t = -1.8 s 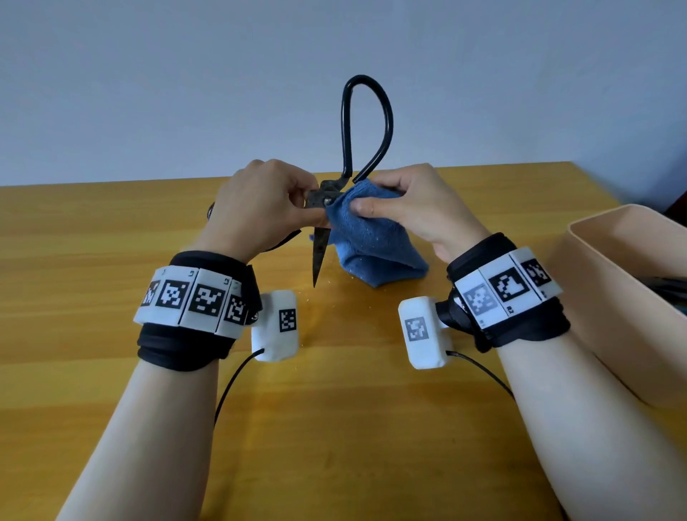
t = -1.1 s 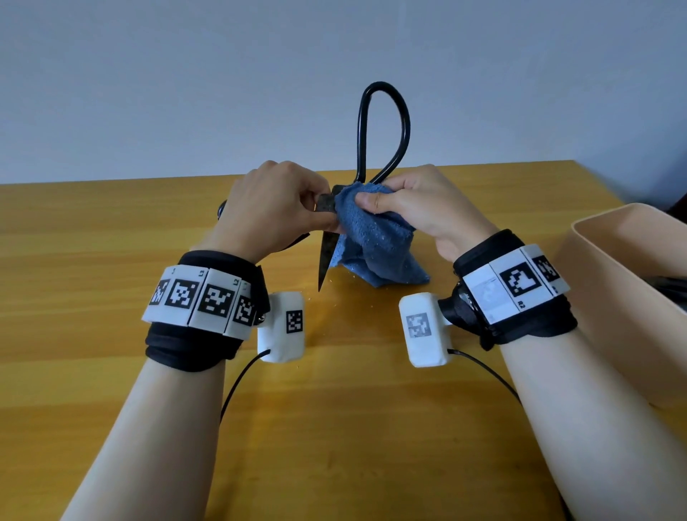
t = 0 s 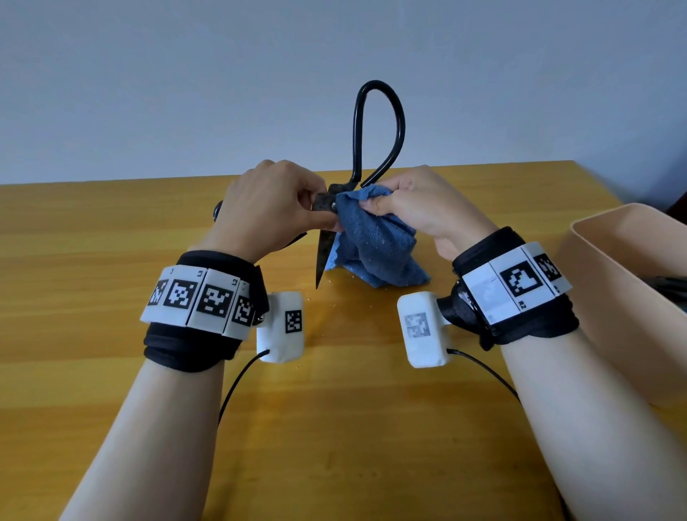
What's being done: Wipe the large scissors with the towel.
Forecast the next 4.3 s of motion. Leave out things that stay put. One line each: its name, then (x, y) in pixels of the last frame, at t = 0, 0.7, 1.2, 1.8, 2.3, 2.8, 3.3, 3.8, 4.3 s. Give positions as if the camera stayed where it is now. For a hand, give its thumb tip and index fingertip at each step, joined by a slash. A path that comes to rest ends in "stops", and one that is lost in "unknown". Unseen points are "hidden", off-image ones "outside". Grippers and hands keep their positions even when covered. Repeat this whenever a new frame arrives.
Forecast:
right hand: (356, 199)/(354, 199) (357, 194)/(355, 183) (344, 196)/(347, 187) (348, 203)/(350, 202) (346, 210)/(361, 214) (340, 196)/(373, 166) (363, 192)/(364, 162) (359, 194)/(360, 157) (354, 214)/(356, 176)

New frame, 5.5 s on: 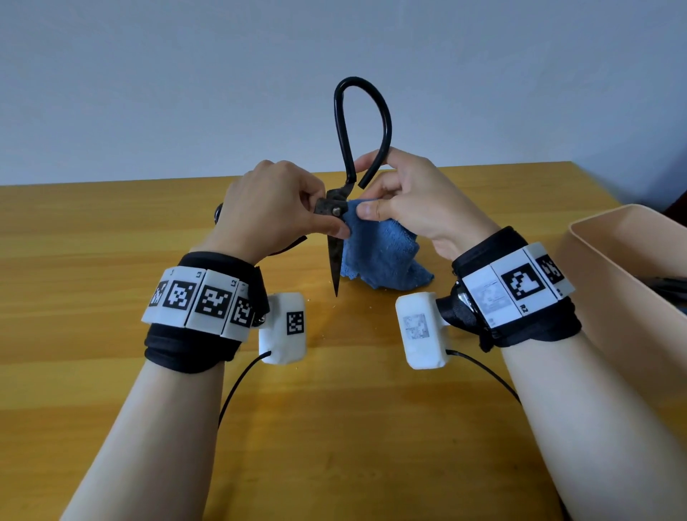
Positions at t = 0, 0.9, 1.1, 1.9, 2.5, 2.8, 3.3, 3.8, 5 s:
large black-handled scissors: (335, 205) (316, 201) (314, 198) (291, 184) (321, 173) (337, 181) (332, 177) (324, 177) (320, 200)
blue towel: (381, 248) (382, 244) (383, 242) (394, 233) (371, 225) (373, 234) (376, 225) (380, 221) (380, 240)
left hand: (356, 227)/(298, 218) (335, 221)/(273, 213) (334, 216)/(274, 211) (317, 203)/(252, 205) (346, 182)/(288, 196) (357, 191)/(306, 204) (356, 191)/(295, 203) (347, 192)/(285, 203) (336, 217)/(279, 211)
right hand: (358, 208)/(354, 171) (376, 204)/(371, 178) (379, 198)/(374, 174) (407, 177)/(412, 161) (379, 188)/(370, 157) (363, 185)/(366, 165) (383, 168)/(402, 164) (399, 159)/(413, 149) (362, 194)/(364, 185)

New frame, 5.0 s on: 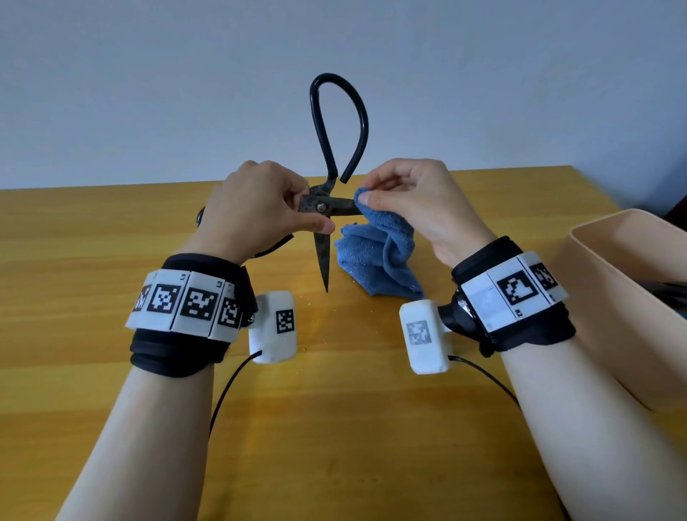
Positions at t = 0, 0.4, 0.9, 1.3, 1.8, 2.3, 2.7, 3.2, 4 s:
large black-handled scissors: (321, 205) (315, 210) (301, 199) (302, 185) (332, 193) (320, 184) (333, 180) (290, 160) (338, 158)
blue towel: (381, 245) (379, 248) (384, 244) (383, 245) (378, 236) (374, 261) (372, 249) (376, 258) (371, 233)
left hand: (337, 222)/(281, 216) (332, 229)/(274, 218) (321, 217)/(264, 218) (318, 190)/(277, 211) (325, 181)/(309, 210) (317, 173)/(298, 205) (330, 175)/(314, 206) (282, 151)/(274, 187) (330, 152)/(317, 189)
right hand: (363, 199)/(364, 190) (375, 209)/(356, 195) (401, 199)/(386, 184) (393, 198)/(384, 184) (367, 182)/(363, 176) (352, 223)/(346, 220) (341, 197)/(341, 193) (356, 226)/(352, 222) (376, 169)/(362, 165)

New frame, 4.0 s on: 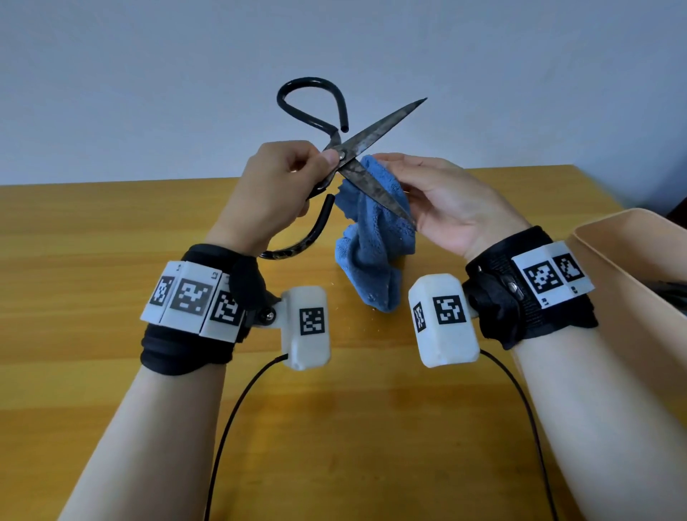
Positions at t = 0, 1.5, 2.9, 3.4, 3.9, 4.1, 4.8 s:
large black-handled scissors: (341, 155) (284, 144) (307, 153) (284, 145) (343, 159) (338, 155) (351, 121)
blue towel: (374, 231) (380, 226) (377, 260) (382, 278) stops
left hand: (333, 149)/(320, 186) (279, 135)/(272, 173) (298, 146)/(292, 184) (275, 143)/(275, 178) (311, 136)/(319, 190) (307, 118)/(341, 195) (267, 149)/(289, 166)
right hand: (379, 166)/(365, 162) (381, 158)/(393, 149) (368, 220)/(368, 193) (364, 215)/(363, 209) (386, 154)/(374, 134) (396, 152)/(385, 152) (420, 133)/(425, 158)

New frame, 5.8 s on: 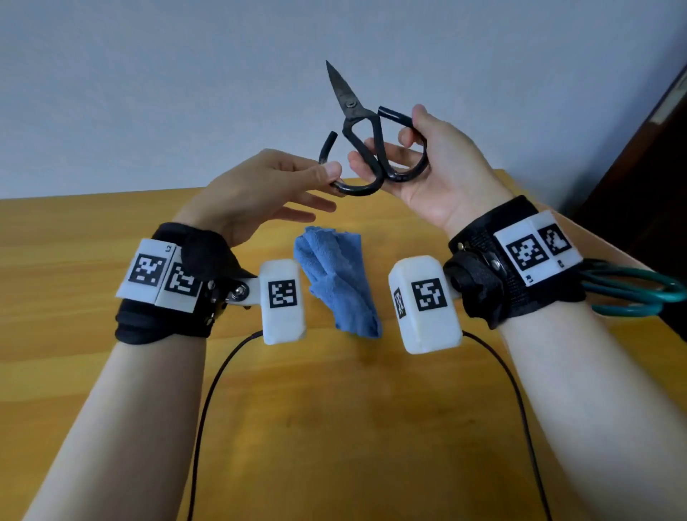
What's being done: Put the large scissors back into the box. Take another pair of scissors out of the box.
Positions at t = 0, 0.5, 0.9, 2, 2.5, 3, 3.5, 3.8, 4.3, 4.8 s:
large black-handled scissors: (354, 111) (572, 157) outside (624, 214) (631, 202) (644, 218) (599, 190) (603, 216) (617, 269) (604, 271)
teal-handled scissors: (606, 281) (606, 281) (606, 281) (574, 288) (613, 269) outside (677, 270) (675, 246) (677, 144) (503, 126)
left hand: (340, 167)/(347, 187) (584, 191)/(546, 163) outside (646, 226)/(606, 245) (680, 216)/(595, 236) (661, 228)/(602, 246) (614, 195)/(571, 219) (626, 215)/(579, 234) (661, 282)/(592, 267) (500, 132)/(511, 201)
right hand: (410, 108)/(404, 134) (651, 120)/(649, 140) outside (588, 283)/(585, 269) (682, 241)/(656, 249) outside outside outside outside (509, 193)/(536, 131)

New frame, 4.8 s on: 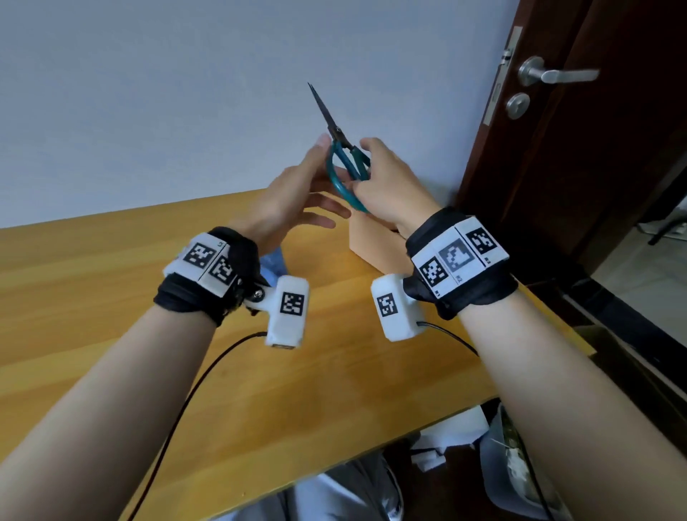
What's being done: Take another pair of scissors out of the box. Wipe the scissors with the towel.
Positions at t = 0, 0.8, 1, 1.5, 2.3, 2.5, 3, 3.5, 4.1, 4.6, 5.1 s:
blue towel: (273, 263) (273, 263) (273, 263) (273, 263) (273, 263) (273, 263) (248, 246) (236, 227) (228, 228) (230, 229) (232, 221)
teal-handled scissors: (338, 136) (213, 206) (209, 225) (195, 231) (189, 241) (186, 238) (188, 227) (195, 195) (195, 200) (201, 198) (206, 190)
left hand: (328, 141)/(351, 185) (230, 249)/(230, 244) (214, 246)/(215, 251) (153, 226)/(169, 235) (192, 238)/(192, 237) (188, 235)/(190, 233) (190, 223)/(190, 222) (200, 192)/(200, 192) (198, 196)/(198, 195) (203, 198)/(208, 196) (206, 186)/(219, 194)
right hand: (349, 180)/(364, 138) (236, 209)/(244, 217) (223, 228)/(226, 242) (223, 241)/(219, 247) (257, 251)/(234, 248) (250, 288)/(246, 274) (265, 227)/(254, 217) (251, 212)/(238, 192) (227, 200)/(230, 202) (214, 206)/(216, 207) (226, 195)/(224, 192)

